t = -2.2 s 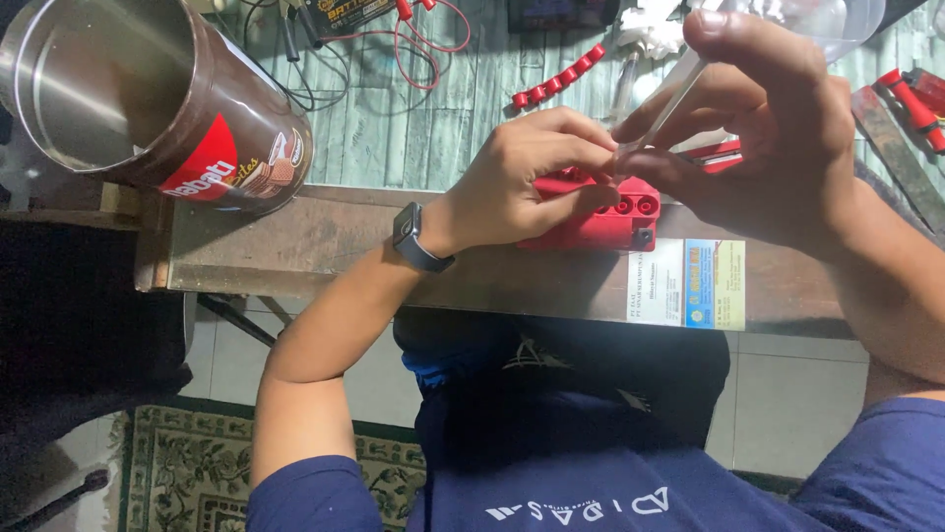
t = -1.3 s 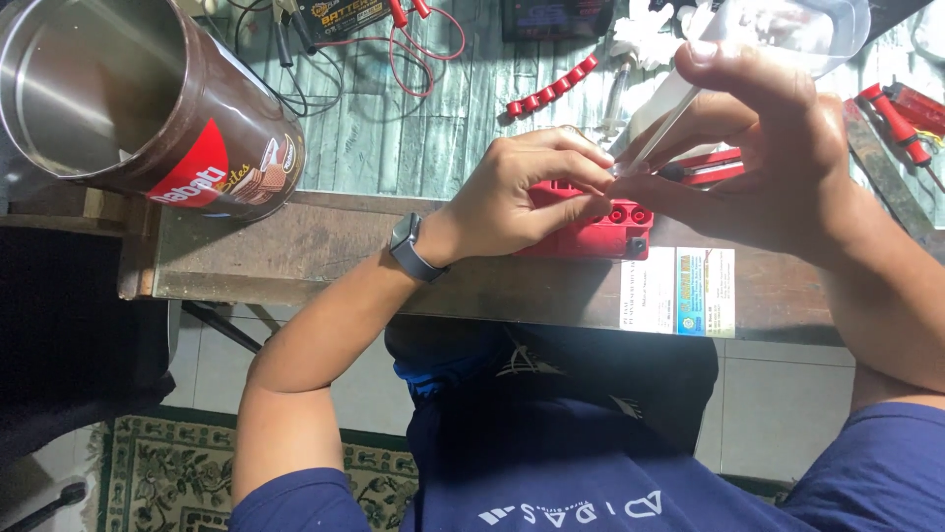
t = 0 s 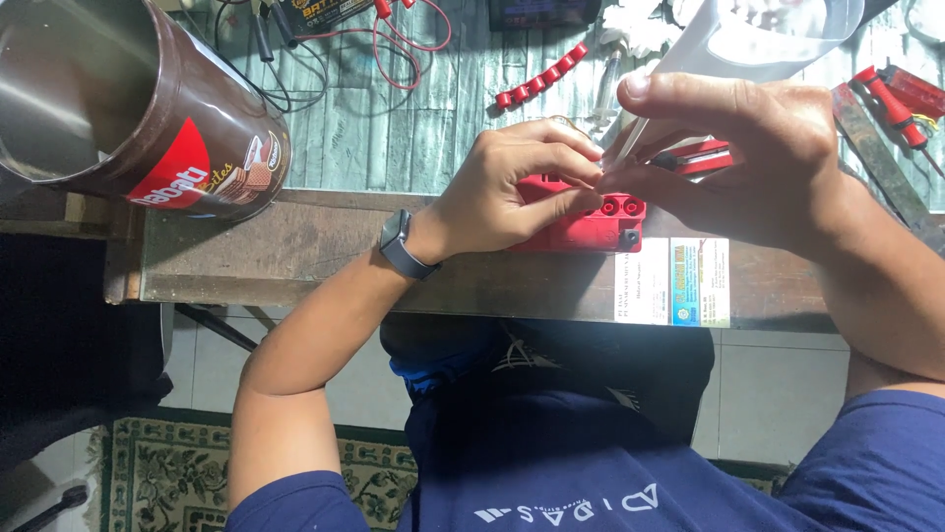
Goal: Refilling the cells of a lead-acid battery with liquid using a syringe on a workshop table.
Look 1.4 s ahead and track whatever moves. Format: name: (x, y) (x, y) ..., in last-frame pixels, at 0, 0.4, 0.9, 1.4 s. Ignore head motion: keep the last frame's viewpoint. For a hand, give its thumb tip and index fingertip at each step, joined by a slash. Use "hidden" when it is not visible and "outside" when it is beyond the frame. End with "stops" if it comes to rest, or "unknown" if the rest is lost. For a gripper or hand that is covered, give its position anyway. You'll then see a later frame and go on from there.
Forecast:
right hand: (599, 178)/(633, 95) (602, 176)/(628, 113) (604, 186)/(622, 126) (604, 186)/(612, 149)

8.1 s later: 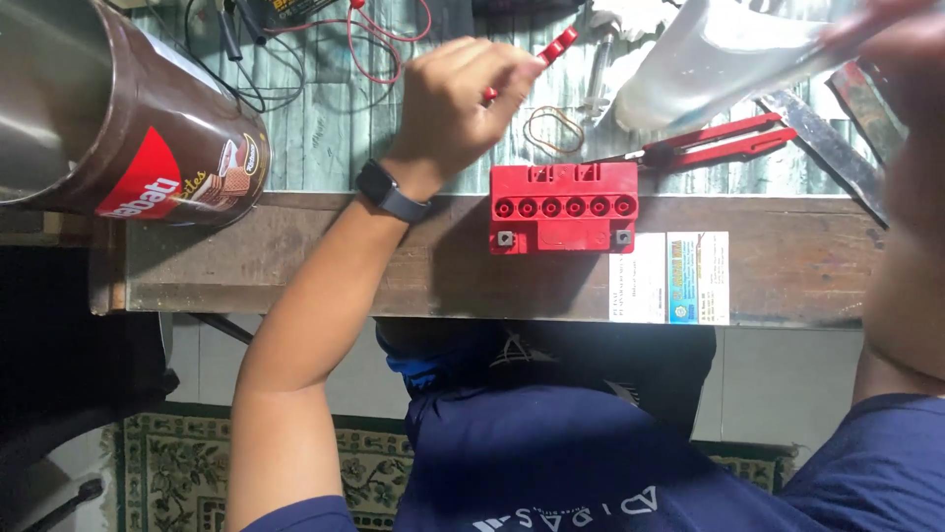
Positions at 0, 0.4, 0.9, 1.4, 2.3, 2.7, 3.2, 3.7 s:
clear plastic syringe: (753, 84) (676, 116) (623, 153) (590, 176) stops
right hand: (865, 64)/(798, 83) (635, 124)/(665, 111) (612, 171)/(752, 13) (594, 196)/(686, 107) (591, 200)/(635, 129) (587, 202)/(630, 134) (583, 211)/(626, 144) (582, 219)/(614, 157)

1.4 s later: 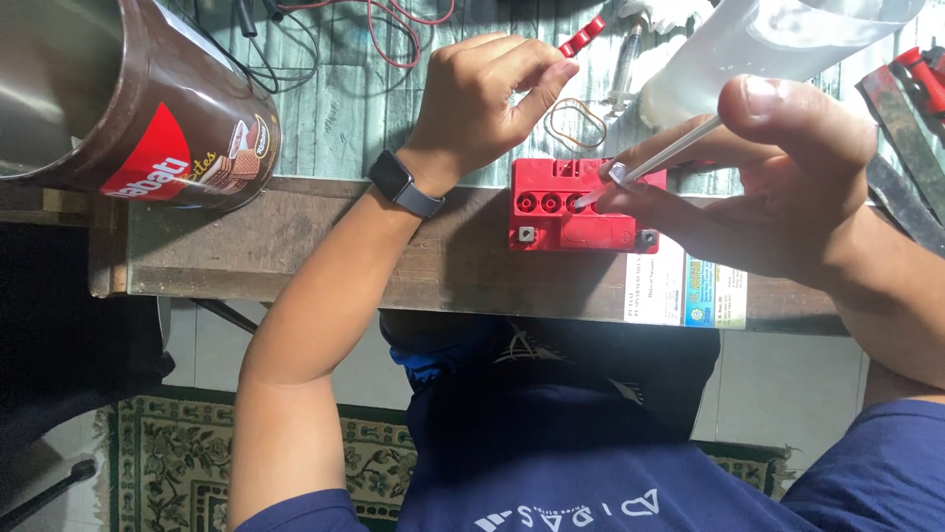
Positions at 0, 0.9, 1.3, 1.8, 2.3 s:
right hand: (619, 194)/(741, 104) (615, 198)/(673, 126) (612, 200)/(666, 131) (608, 210)/(661, 141) (607, 218)/(648, 154)

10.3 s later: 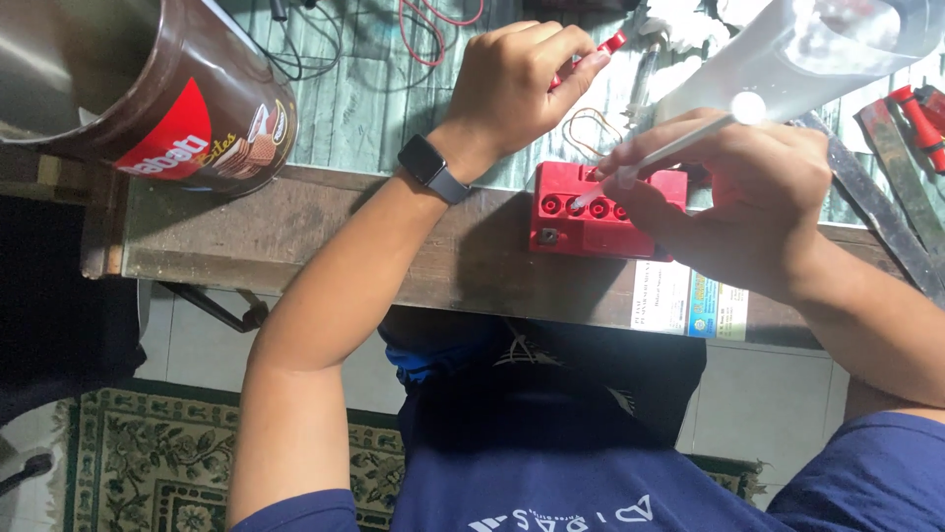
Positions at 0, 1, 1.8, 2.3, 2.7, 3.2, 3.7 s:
clear plastic syringe: (628, 174) (617, 167) (606, 172) stops
right hand: (606, 178)/(643, 181) (594, 189)/(709, 75) (602, 204)/(703, 110) (604, 205)/(676, 103) (600, 201)/(652, 110) (592, 202)/(633, 127) (589, 204)/(636, 149)

